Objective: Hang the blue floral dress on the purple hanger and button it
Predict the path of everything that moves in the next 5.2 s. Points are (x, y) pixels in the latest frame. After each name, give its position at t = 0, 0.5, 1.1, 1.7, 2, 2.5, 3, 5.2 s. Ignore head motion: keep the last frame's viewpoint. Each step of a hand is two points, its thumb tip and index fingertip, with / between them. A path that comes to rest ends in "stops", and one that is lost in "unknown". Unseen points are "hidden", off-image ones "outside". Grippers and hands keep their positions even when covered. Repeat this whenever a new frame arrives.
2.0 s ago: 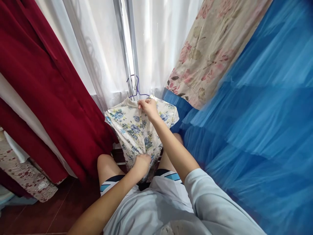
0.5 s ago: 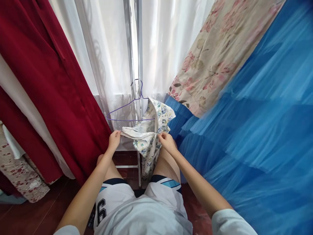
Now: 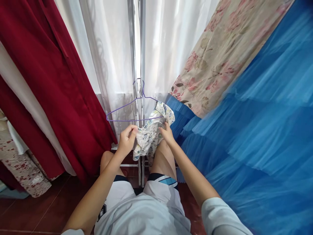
white dress with blue flowers: (151, 134) (153, 147) (135, 183) (148, 155) (150, 152) (139, 138) (140, 141) (142, 138)
left hand: (136, 130)/(138, 132) (148, 134)/(149, 135) (138, 156)/(142, 163) (126, 151)/(127, 149) (114, 153)/(115, 157) (108, 113)/(109, 115) (118, 110)/(119, 111) (106, 112)/(107, 112)

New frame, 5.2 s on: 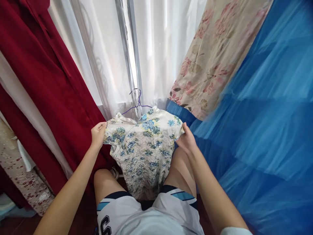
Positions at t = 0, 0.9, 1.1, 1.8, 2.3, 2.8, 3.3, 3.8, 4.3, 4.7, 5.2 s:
white dress with blue flowers: (144, 147) hidden hidden (136, 150) (135, 152) (134, 150) (134, 151) (139, 148) (137, 144) (136, 146) (139, 142)
purple wire hanger: (140, 107) hidden hidden hidden (127, 115) stops
right hand: (179, 123)/(171, 123) outside/(150, 199) (171, 210)/(154, 189) (148, 175)/(149, 163) (143, 170)/(145, 163) (141, 161)/(143, 163) (147, 168)/(147, 170) (139, 141)/(141, 142) (141, 115)/(141, 117) (137, 119)/(139, 121) (144, 138)/(146, 140)

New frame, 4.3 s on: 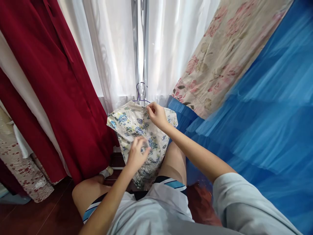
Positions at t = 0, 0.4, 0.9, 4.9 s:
left hand: (149, 146)/(150, 142) (143, 106)/(143, 109) (102, 113)/(104, 115) unknown
right hand: (147, 108)/(147, 109) (144, 111)/(145, 113) (148, 131)/(149, 133) (148, 142)/(146, 119)

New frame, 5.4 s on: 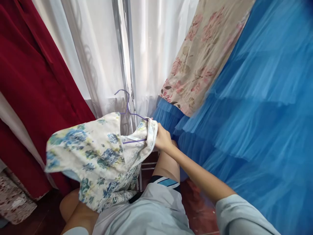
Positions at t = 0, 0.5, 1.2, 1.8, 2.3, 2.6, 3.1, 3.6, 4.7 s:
white dress with blue flowers: (108, 160) (125, 142) (129, 143) (134, 145) (138, 139) (140, 138) (134, 139) (136, 137) (136, 132)
purple wire hanger: (129, 121) (134, 102) (136, 105) stops
right hand: (152, 136)/(153, 129) (157, 119)/(162, 114) (161, 120)/(162, 111) (138, 159)/(139, 161) (137, 164)/(142, 169) (138, 164)/(139, 168) (139, 145)/(138, 148) (136, 110)/(138, 114) (142, 128)/(143, 131)

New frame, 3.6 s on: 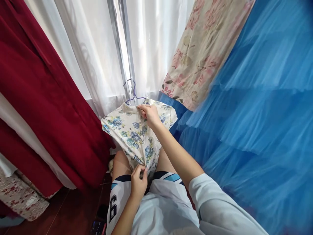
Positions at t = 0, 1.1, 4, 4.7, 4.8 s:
white dress with blue flowers: (139, 134) (138, 129) (148, 162) (134, 149) (134, 149)
left hand: (147, 169)/(147, 172) (103, 97)/(104, 99) (118, 148)/(119, 144) (105, 130)/(102, 131) (105, 129)/(103, 129)
right hand: (138, 107)/(139, 111) (144, 125)/(146, 128) (158, 138)/(158, 152) (146, 118)/(145, 117) (146, 118)/(145, 118)

